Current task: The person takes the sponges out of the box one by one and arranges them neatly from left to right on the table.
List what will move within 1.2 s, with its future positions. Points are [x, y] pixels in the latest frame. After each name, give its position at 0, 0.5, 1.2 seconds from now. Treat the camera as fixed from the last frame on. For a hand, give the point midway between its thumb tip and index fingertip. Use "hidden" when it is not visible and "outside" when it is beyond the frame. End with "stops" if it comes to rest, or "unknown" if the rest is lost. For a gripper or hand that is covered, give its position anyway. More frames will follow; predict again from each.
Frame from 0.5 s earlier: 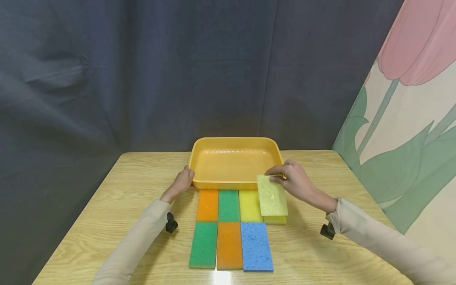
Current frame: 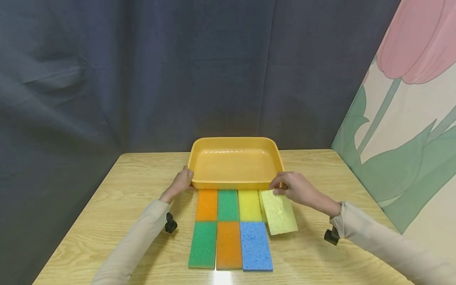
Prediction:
pale yellow sponge: [279, 212] [286, 239] [285, 248]
right hand: [277, 191] [282, 215] [283, 224]

